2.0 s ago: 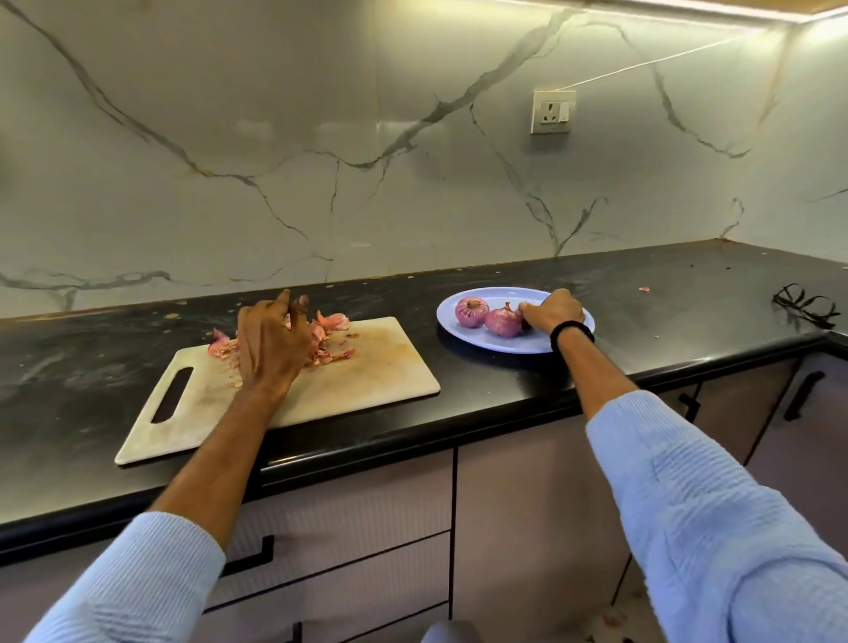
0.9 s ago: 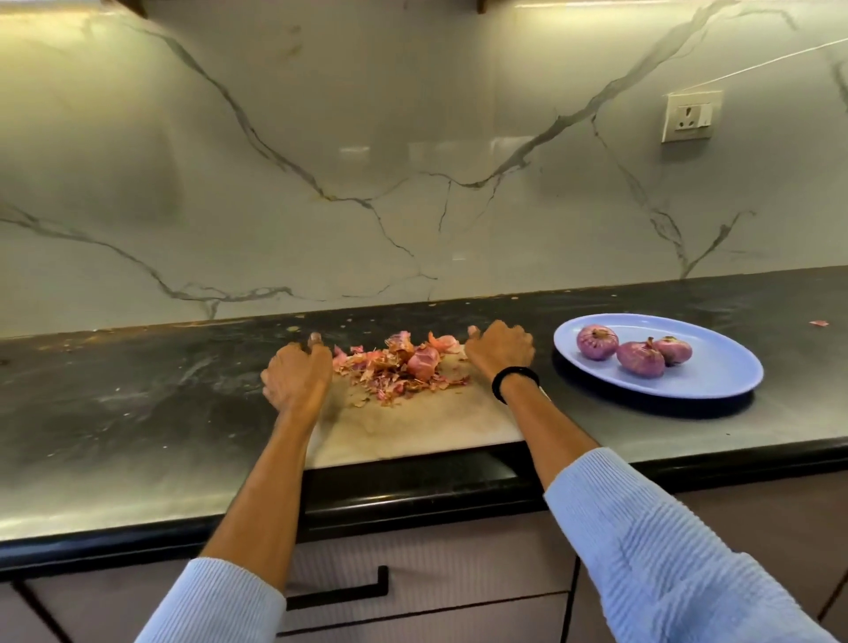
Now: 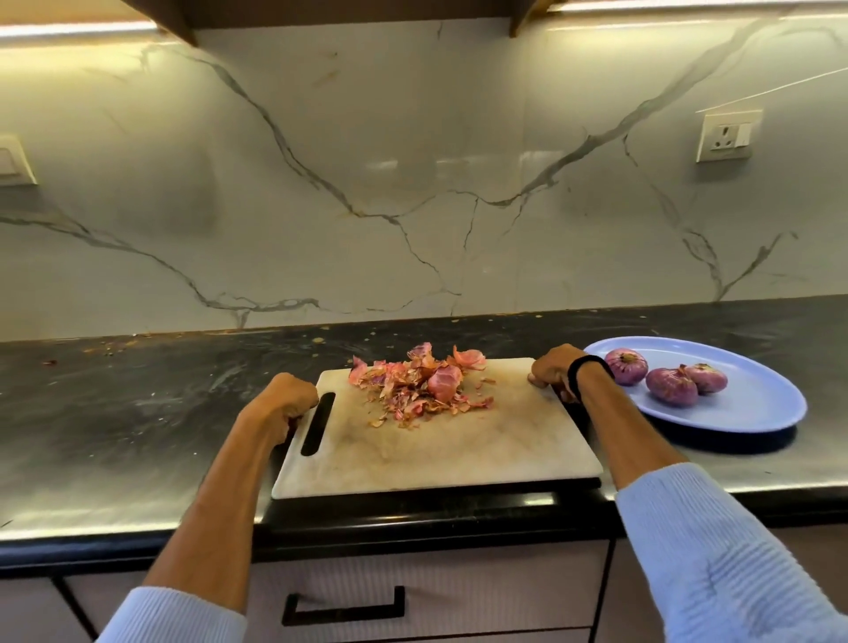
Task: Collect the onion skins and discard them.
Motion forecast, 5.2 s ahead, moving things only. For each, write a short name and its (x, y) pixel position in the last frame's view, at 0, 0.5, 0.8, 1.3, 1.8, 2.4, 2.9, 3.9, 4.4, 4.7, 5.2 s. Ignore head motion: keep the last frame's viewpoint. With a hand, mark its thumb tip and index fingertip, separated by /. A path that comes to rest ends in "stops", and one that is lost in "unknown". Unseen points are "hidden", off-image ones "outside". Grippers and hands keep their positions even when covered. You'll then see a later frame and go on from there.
white cutting board: (435, 422) (409, 373) (409, 339) (402, 326) (396, 322) (393, 327) (395, 343) (371, 331) (241, 390) (185, 394) (180, 418)
pile of onion skins: (419, 382) (411, 357) (407, 365) (399, 382) (387, 407) stops
left hand: (307, 401)/(307, 405) (263, 366)/(289, 373) (209, 323)/(265, 345) (219, 281)/(271, 321) (216, 284)/(263, 325) (228, 327)/(259, 329) (233, 358)/(243, 358) (192, 322)/(230, 339) (66, 447)/(98, 442) unknown
right hand: (541, 378)/(548, 381) (541, 377)/(531, 378) (528, 348)/(525, 347) (522, 327)/(506, 331) (522, 328)/(507, 329) (530, 348)/(510, 335) (518, 311)/(513, 316) (495, 256)/(484, 257) (362, 352)/(410, 345) (250, 393)/(256, 389) (257, 404)/(268, 414)

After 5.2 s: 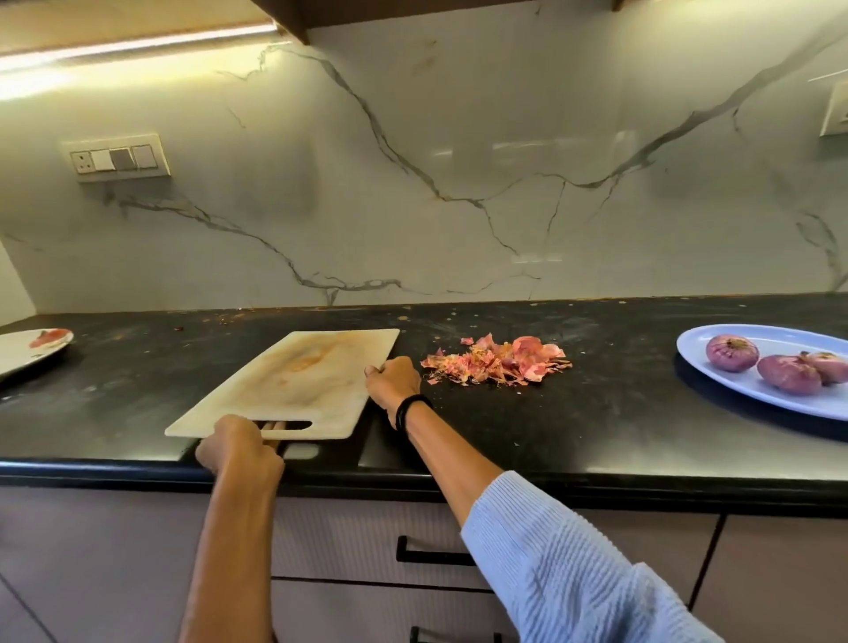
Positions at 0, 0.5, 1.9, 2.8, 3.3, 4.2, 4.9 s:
pile of onion skins: (498, 362) (498, 362) (493, 358) (494, 376) (475, 364) (345, 496) outside
left hand: (237, 429)/(230, 420) (245, 399)/(231, 410) (474, 302)/(484, 338) (461, 302)/(488, 338) (440, 343)/(478, 353) (313, 445)/(347, 424) outside
right hand: (367, 369)/(375, 379) (477, 339)/(467, 339) (500, 310)/(493, 352) (489, 322)/(481, 347) (481, 350)/(472, 351) (364, 418)/(342, 430) outside

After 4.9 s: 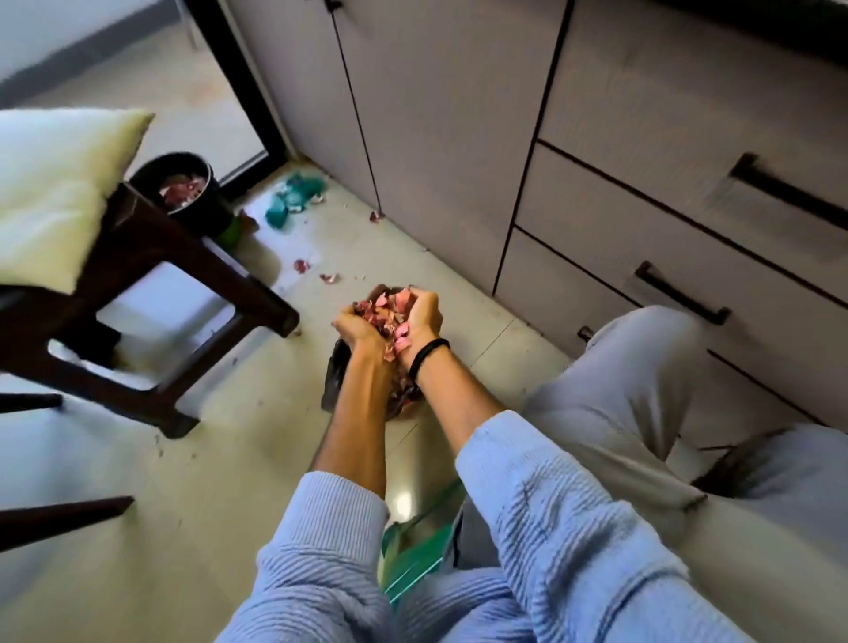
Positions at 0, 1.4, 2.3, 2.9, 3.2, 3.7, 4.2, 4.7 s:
pile of onion skins: (388, 317) (394, 363) stops
left hand: (356, 305)/(385, 287) (349, 336)/(365, 341) outside outside outside outside outside outside
right hand: (404, 297)/(390, 302) (426, 319)/(417, 332) outside outside outside outside outside outside

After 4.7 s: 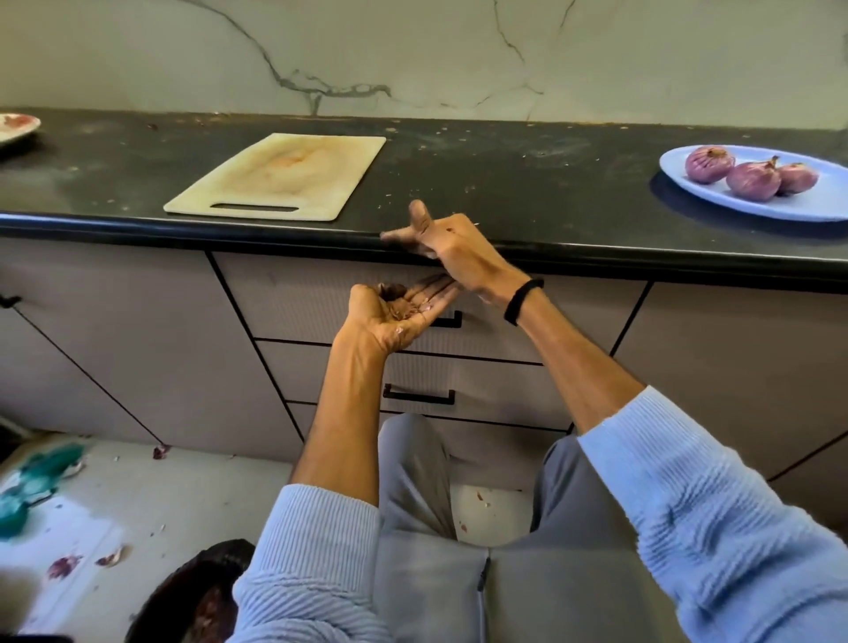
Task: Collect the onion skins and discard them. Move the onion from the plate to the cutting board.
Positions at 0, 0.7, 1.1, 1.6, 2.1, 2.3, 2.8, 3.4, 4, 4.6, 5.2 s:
small onion skin scraps: (404, 312) (216, 543) hidden hidden hidden hidden hidden hidden hidden hidden hidden
left hand: (402, 285)/(445, 278) (178, 540)/(209, 513) (152, 608)/(164, 628) (174, 626)/outside (179, 626)/outside (155, 641)/outside (141, 625)/outside (150, 432)/(168, 450) (261, 200)/(272, 219) (259, 180)/(205, 197) (242, 201)/(175, 179)
right hand: (412, 205)/(387, 244) (223, 492)/(216, 496) (198, 565)/(184, 593) (225, 578)/(213, 606) (222, 579)/(217, 606) (222, 580)/(217, 606) (204, 570)/(202, 600) (280, 378)/(283, 390) (437, 186)/(415, 204) (339, 93)/(350, 113) (348, 133)/(375, 134)

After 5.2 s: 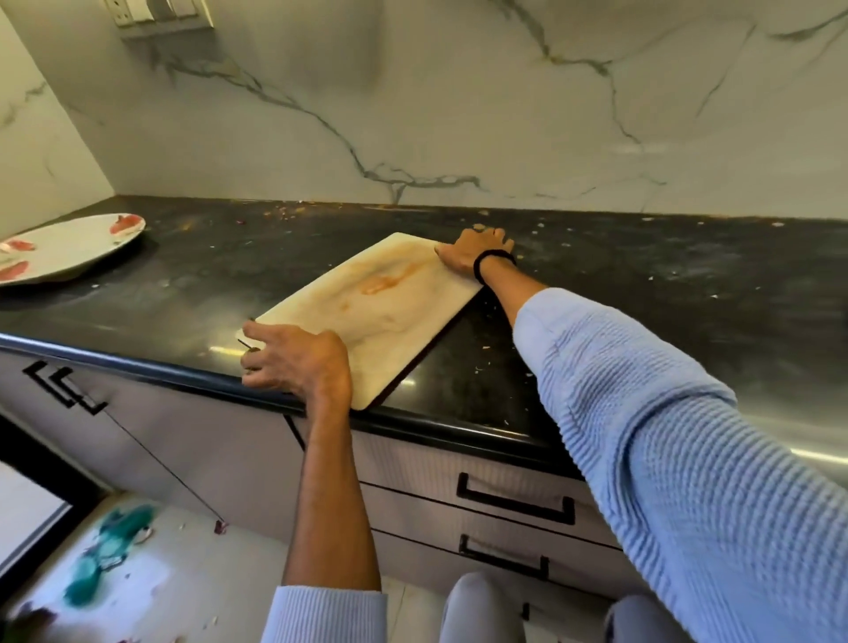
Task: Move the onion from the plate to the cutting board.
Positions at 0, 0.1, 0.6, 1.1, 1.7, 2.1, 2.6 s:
white cutting board: (368, 305) (376, 311) (499, 320) (663, 339) (705, 354) stops
left hand: (321, 349)/(254, 328) (315, 349)/(248, 331) (352, 308)/(334, 299) (503, 277)/(487, 268) (697, 288)/(694, 230) outside outside
right hand: (438, 246)/(467, 239) (459, 253)/(482, 245) (618, 268)/(642, 257) (804, 342)/(824, 351) outside outside outside

